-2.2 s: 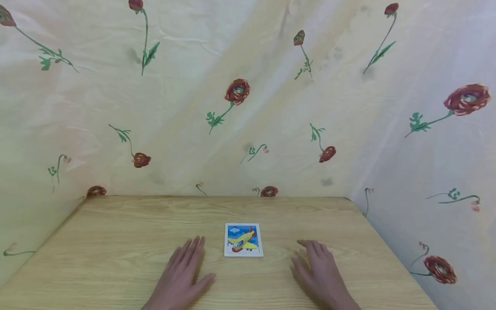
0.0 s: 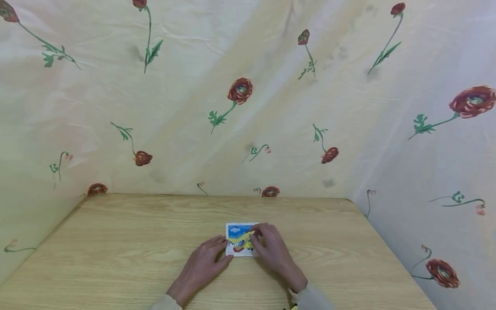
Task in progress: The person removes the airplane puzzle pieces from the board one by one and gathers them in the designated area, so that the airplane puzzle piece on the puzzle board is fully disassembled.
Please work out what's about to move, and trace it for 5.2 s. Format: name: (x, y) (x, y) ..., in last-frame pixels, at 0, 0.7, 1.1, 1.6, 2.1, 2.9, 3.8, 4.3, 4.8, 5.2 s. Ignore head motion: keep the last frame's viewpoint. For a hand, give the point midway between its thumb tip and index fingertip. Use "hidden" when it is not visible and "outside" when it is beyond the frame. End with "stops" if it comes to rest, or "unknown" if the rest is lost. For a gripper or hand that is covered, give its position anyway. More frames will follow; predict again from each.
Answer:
right hand: (258, 234) (248, 232) (243, 231) (241, 231) stops

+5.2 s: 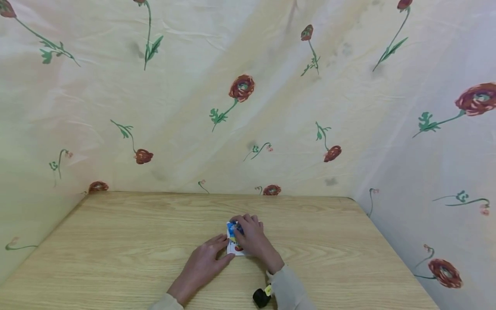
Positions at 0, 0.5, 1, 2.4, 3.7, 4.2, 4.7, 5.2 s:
blue puzzle piece with white cloud: (233, 228) (234, 228) (237, 225) (273, 229) (282, 233) stops
right hand: (241, 227) (240, 226) (245, 224) (280, 229) (289, 234) (289, 233) (282, 228) (260, 230)

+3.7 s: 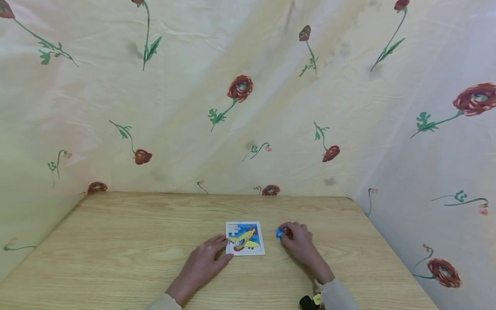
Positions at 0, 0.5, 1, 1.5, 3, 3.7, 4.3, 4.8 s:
right hand: (288, 234) (288, 233) (281, 229) (259, 230) (249, 227) stops

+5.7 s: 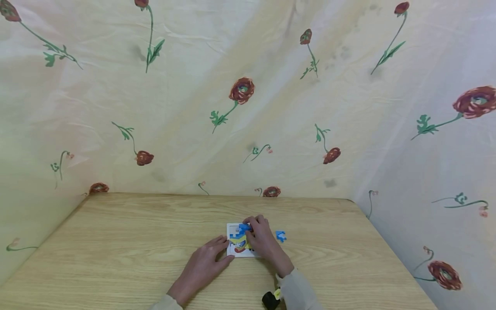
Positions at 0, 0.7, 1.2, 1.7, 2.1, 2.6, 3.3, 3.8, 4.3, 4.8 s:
blue sky puzzle piece: (244, 228) (244, 228) (249, 228) (262, 229) (272, 230) (285, 232) (298, 234) stops
right hand: (252, 228) (252, 227) (258, 226) (273, 228) (283, 229) (294, 230) (308, 233) stops

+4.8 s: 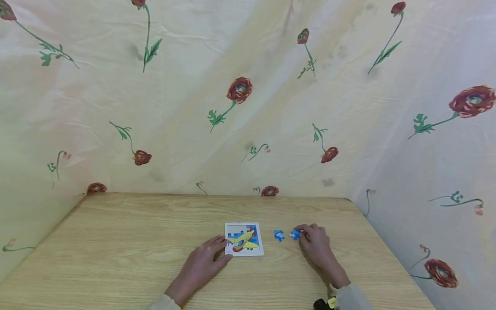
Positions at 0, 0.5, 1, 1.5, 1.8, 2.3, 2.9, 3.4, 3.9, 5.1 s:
right hand: (306, 233) (307, 234) (306, 234) (306, 232) (299, 231) (283, 231) (270, 230) (264, 229) stops

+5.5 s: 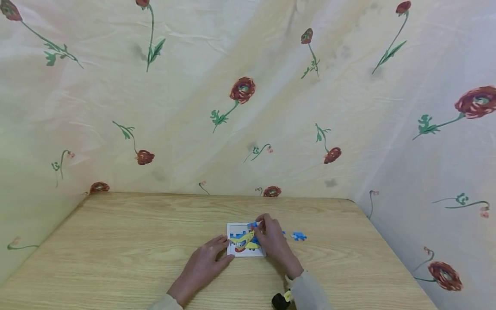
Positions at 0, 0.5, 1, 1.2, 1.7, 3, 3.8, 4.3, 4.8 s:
puzzle piece with airplane tail: (253, 227) (253, 227) (260, 227) (264, 227) (279, 227) (309, 233) (317, 236) stops
right hand: (263, 225) (262, 224) (269, 224) (274, 224) (288, 226) (319, 231) (328, 233) stops

